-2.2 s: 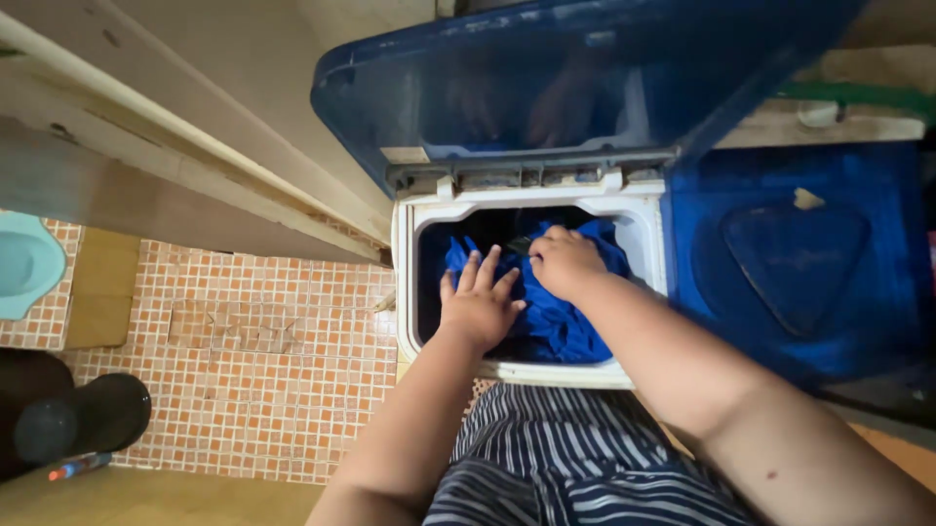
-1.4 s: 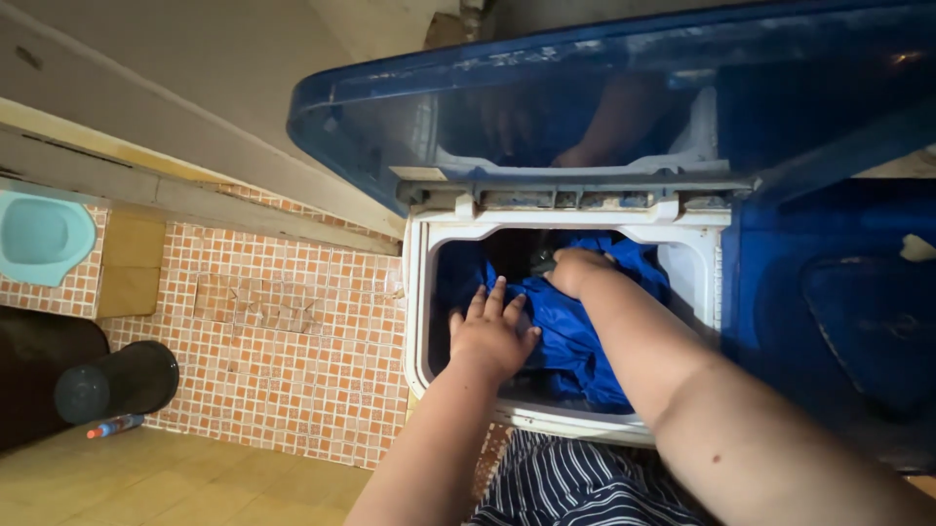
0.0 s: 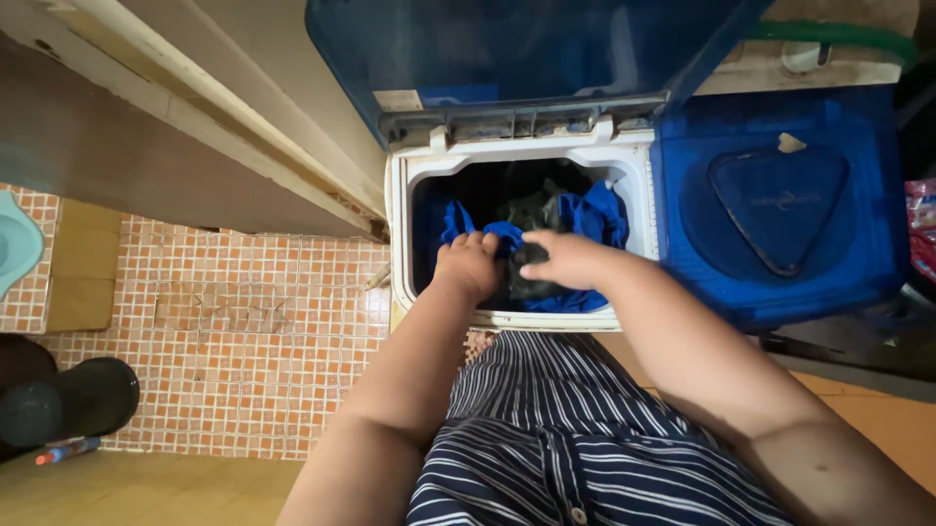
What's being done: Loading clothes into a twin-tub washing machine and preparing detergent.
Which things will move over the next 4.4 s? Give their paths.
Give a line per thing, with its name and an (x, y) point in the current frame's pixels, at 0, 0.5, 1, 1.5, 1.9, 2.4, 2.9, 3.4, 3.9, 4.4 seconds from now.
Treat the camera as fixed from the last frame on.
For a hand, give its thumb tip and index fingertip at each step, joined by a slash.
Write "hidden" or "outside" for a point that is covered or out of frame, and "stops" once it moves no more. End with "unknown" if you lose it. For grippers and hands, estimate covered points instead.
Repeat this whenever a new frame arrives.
bright blue garment: (578, 234) (577, 231) (574, 212) (494, 227) (499, 216) (500, 220) (441, 225) stops
dark gray garment: hidden hidden hidden hidden hidden (537, 192) (529, 216) (512, 246) stops
left hand: (501, 263)/(492, 242) (493, 263)/(480, 227) (491, 254)/(464, 253) (499, 249)/(488, 223) (498, 251)/(482, 232) (501, 254)/(487, 232) (503, 257)/(498, 199) (478, 246)/(482, 210) (502, 271)/(489, 221) (491, 267)/(488, 221)
right hand: (525, 272)/(530, 240) (532, 311)/(521, 252) (545, 249)/(547, 234) (533, 190)/(536, 184) (518, 142)/(523, 134) (531, 193)/(539, 172) (547, 246)/(556, 229) (528, 282)/(532, 250) (569, 273)/(573, 238) (571, 270)/(571, 239)

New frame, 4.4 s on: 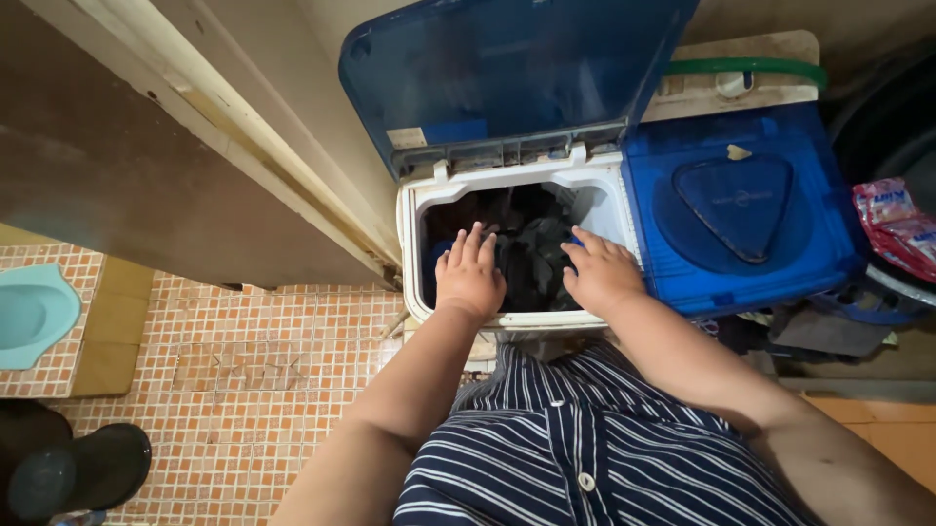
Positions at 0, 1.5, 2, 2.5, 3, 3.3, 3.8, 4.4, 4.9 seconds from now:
bright blue garment: (442, 251) (442, 251) (442, 251) (442, 251) (442, 251) (442, 251) (442, 251) (442, 251) (491, 283)
dark olive garment: (541, 263) (541, 263) (541, 263) (541, 263) (528, 257) (527, 245) (549, 254) stops
taupe garment: hidden hidden hidden hidden hidden (489, 217) (501, 223) (535, 246) (554, 215)
left hand: (495, 274)/(490, 234) (498, 280)/(490, 237) (496, 280)/(486, 240) (500, 276)/(494, 237) (503, 229)/(489, 207) (491, 230)/(474, 197) (508, 246)/(502, 234) (577, 283)/(559, 228) (505, 259)/(507, 236)
right hand: (567, 272)/(565, 246) (569, 279)/(565, 252) (570, 279)/(566, 255) (566, 279)/(562, 259) (534, 269)/(532, 241) (532, 263)/(529, 235) (532, 225)/(539, 215) (546, 211)/(550, 217) (552, 256)/(551, 227)

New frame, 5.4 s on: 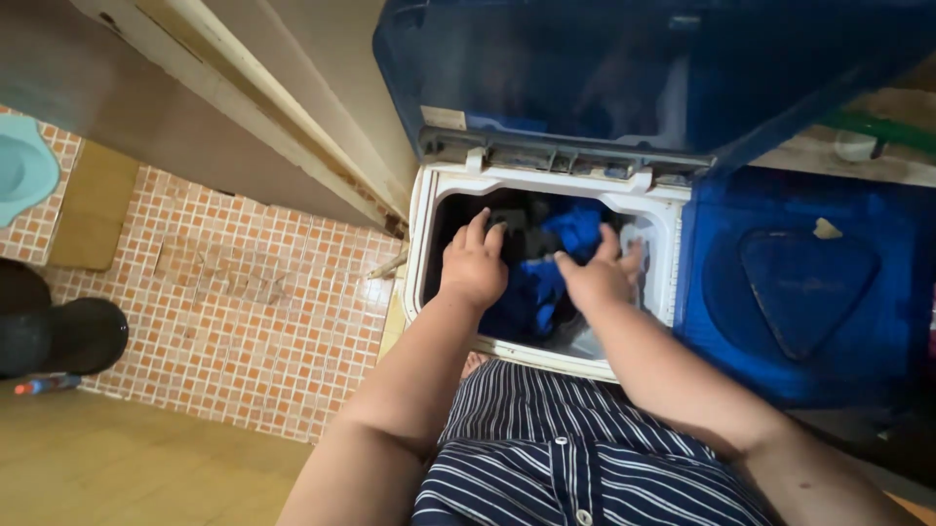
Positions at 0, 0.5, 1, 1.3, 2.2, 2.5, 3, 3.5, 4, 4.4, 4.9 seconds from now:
bright blue garment: (547, 278) (547, 278) (547, 278) (547, 278) (547, 278) (547, 278) (547, 278) (537, 277) (542, 286) (534, 282) (538, 315)
left hand: (496, 258)/(501, 222) (516, 261)/(519, 226) (505, 295)/(497, 245) (504, 300)/(493, 252) (504, 308)/(493, 257) (506, 315)/(496, 260) (517, 284)/(517, 230) (508, 252)/(510, 214) (535, 262)/(536, 232) (518, 303)/(507, 278) (509, 273)/(509, 242)
right hand: (552, 260)/(599, 223) (559, 256)/(582, 217) (586, 312)/(603, 263) (584, 320)/(607, 279) (586, 326)/(604, 288) (586, 329)/(600, 292) (566, 290)/(596, 247) (524, 244)/(559, 195) (528, 317)/(526, 277) (520, 328)/(518, 322) (539, 219)/(560, 183)

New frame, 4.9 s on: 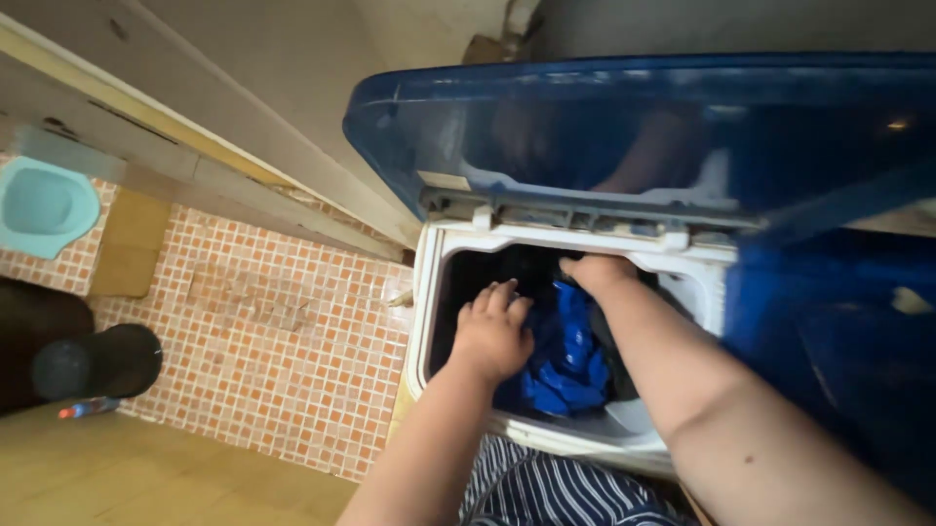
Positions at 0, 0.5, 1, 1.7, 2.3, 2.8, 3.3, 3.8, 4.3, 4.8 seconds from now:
taupe garment: hidden hidden hidden hidden (569, 278) (578, 271) (606, 314) (615, 322) (608, 314) (679, 272)
black garment: (538, 275) (536, 269) (575, 359) (558, 361) stops
left hand: (526, 335)/(526, 300) (527, 329)/(525, 292) (554, 335)/(554, 297) (540, 332)/(537, 310) (535, 325)/(533, 303) (526, 331)/(528, 302) (518, 340)/(529, 318) (525, 362)/(540, 321) (529, 379)/(525, 333) (524, 377)/(523, 334)
right hand: (560, 266)/(584, 227) (562, 276)/(572, 242) (583, 404)/(587, 375) (564, 244)/(578, 230) (553, 264)/(556, 266) (566, 306)/(568, 278) (592, 401)/(602, 366) (592, 383)/(600, 370) (641, 340)/(661, 354) (835, 317)/(884, 322)

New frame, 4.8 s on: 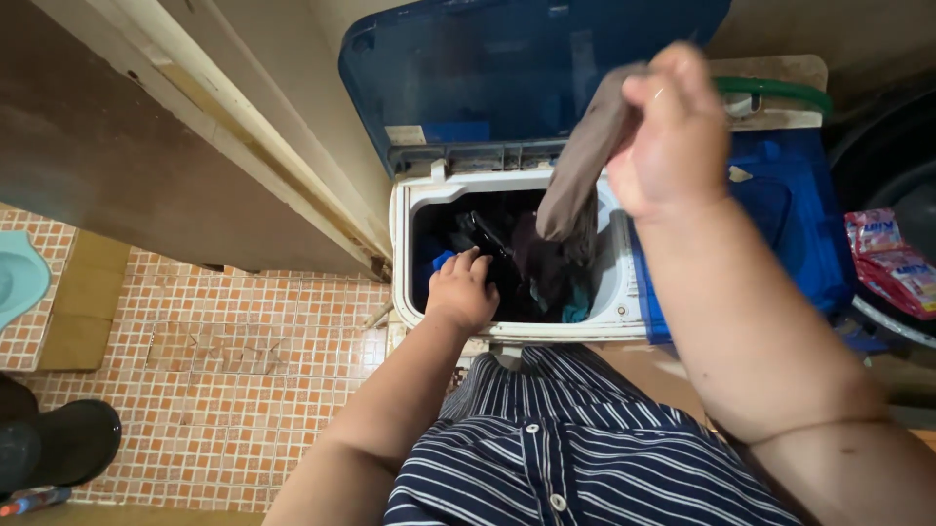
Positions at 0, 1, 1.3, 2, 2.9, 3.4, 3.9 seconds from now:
taupe garment: (582, 158) (533, 230) stops
right hand: (639, 89)/(659, 81) (554, 287)/(564, 270) (562, 285)/(568, 264) (568, 284)/(572, 254) stops

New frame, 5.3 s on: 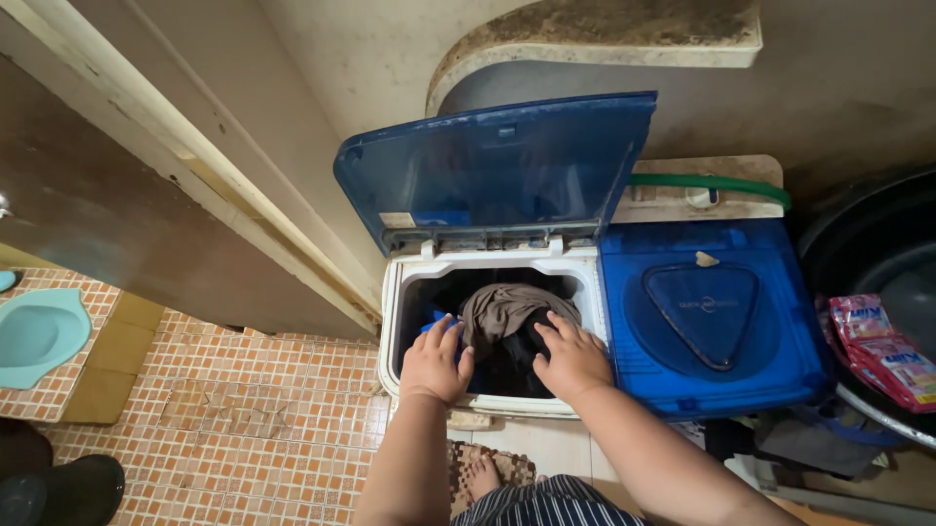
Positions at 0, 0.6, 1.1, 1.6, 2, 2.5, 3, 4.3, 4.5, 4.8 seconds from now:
bright blue garment: (436, 321) (436, 321) (436, 321) (436, 321) (436, 321) (436, 321) (436, 321) (523, 332) (522, 333) (533, 336)
taupe garment: (506, 308) (506, 308) (506, 308) (506, 308) (506, 308) (506, 308) (506, 308) (487, 289) (487, 290) (489, 318)
left hand: (469, 348)/(459, 322) (473, 353)/(463, 329) (474, 356)/(466, 331) (475, 357)/(466, 334) (475, 357)/(466, 333) (469, 351)/(460, 329) (465, 350)/(455, 329) (474, 342)/(464, 280) (478, 336)/(480, 292) (468, 370)/(477, 341)
right hand: (540, 356)/(539, 325) (543, 360)/(542, 329) (543, 364)/(543, 332) (543, 365)/(542, 333) (544, 363)/(543, 331) (540, 360)/(539, 329) (512, 366)/(517, 315) (548, 325)/(539, 293) (543, 328)/(531, 300) (542, 380)/(528, 356)

